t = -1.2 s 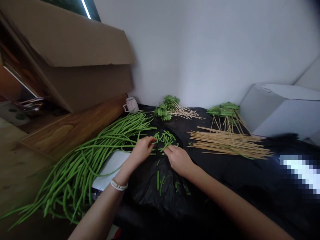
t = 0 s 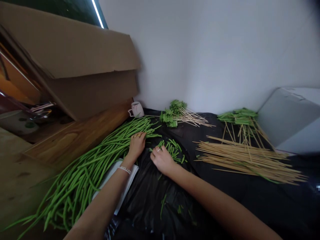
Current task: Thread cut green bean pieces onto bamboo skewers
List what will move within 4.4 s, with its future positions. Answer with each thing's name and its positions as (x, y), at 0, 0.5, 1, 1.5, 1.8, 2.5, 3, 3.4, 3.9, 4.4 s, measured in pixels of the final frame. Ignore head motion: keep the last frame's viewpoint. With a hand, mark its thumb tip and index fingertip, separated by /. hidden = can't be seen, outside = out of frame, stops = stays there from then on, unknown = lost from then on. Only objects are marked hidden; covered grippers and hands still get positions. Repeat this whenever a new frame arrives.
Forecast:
bamboo skewer: hidden hidden hidden hidden (216, 155) (215, 158) (214, 160) stops
left hand: (144, 139)/(147, 134) (148, 139)/(149, 133) (166, 140)/(168, 137) (166, 141)/(168, 140) (167, 142)/(168, 144) (173, 144)/(172, 146) (175, 145)/(174, 143) stops
right hand: (154, 159)/(153, 156) (209, 154)/(204, 153) (217, 145)/(216, 147) (216, 148)/(214, 148) (202, 154)/(194, 148) (199, 155)/(192, 148) stops

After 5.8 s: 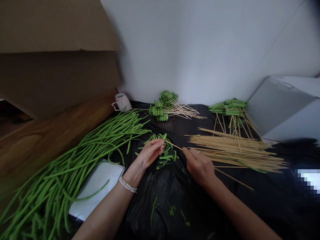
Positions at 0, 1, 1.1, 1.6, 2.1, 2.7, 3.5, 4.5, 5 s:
cut green bean piece: (165, 139) (166, 140) (166, 140) (173, 146) stops
left hand: (165, 142)/(164, 142) (167, 144)/(166, 144) (169, 145)/(167, 145) (173, 150)/(172, 149) (168, 162)/(166, 160) (162, 141)/(162, 138) (162, 141)/(162, 138) (163, 142)/(163, 139) (166, 145)/(166, 144)

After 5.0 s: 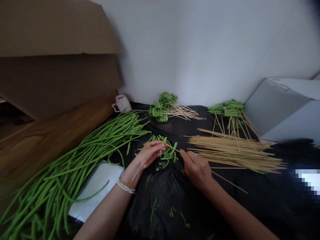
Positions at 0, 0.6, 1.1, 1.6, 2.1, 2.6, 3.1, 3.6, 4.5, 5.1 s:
cut green bean piece: (165, 141) (174, 145) (174, 145) (174, 146) (173, 146) (173, 147) (173, 147) (172, 149) (174, 146) (173, 147)
cut green bean piece: hidden hidden hidden (162, 141) (160, 140) (161, 140) (162, 141) (170, 148) (172, 146) (172, 145)
left hand: (165, 146)/(166, 145) (166, 149)/(166, 147) (167, 162)/(166, 159) (163, 143)/(162, 141) (161, 142)/(161, 140) (162, 143)/(161, 141) (163, 143)/(162, 143) (169, 150)/(168, 150) (155, 144)/(153, 143) (151, 146)/(153, 145)

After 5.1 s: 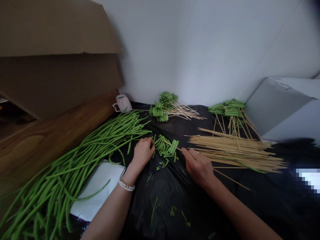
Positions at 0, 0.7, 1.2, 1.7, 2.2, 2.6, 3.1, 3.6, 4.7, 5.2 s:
cut green bean piece: hidden (164, 138) (162, 138) (162, 138) (163, 139) (166, 141) (169, 145) (172, 143) stops
left hand: (152, 145)/(153, 144) (164, 142)/(166, 141) (162, 140)/(164, 140) (163, 142)/(164, 140) (164, 142)/(164, 142) (167, 145)/(166, 144) (170, 149)/(169, 149) (154, 141)/(155, 141) (162, 141)/(163, 138) (163, 142)/(164, 139)

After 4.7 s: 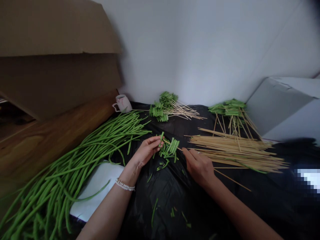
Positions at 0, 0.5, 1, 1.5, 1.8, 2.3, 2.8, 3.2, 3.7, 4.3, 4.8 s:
cut green bean piece: hidden hidden hidden hidden (161, 144) (163, 138) (163, 139) (164, 140) (166, 142) (172, 141) (170, 143)
left hand: (162, 141)/(163, 138) (163, 142)/(164, 139) (164, 144)/(165, 143) (167, 162)/(166, 161) (164, 147)/(163, 146) (162, 142)/(162, 140) (162, 143)/(161, 140) (163, 144)/(163, 141) (164, 146)/(163, 144) (157, 138)/(156, 138) (157, 146)/(158, 146)

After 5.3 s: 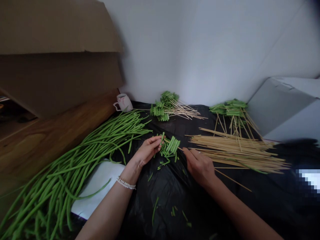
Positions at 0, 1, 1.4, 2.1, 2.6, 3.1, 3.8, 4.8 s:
left hand: (163, 141)/(165, 137) (164, 142)/(165, 139) (164, 142)/(165, 141) (164, 143)/(163, 143) (167, 147)/(166, 146) (165, 143)/(164, 141) (163, 146)/(163, 145) (161, 146)/(162, 146)

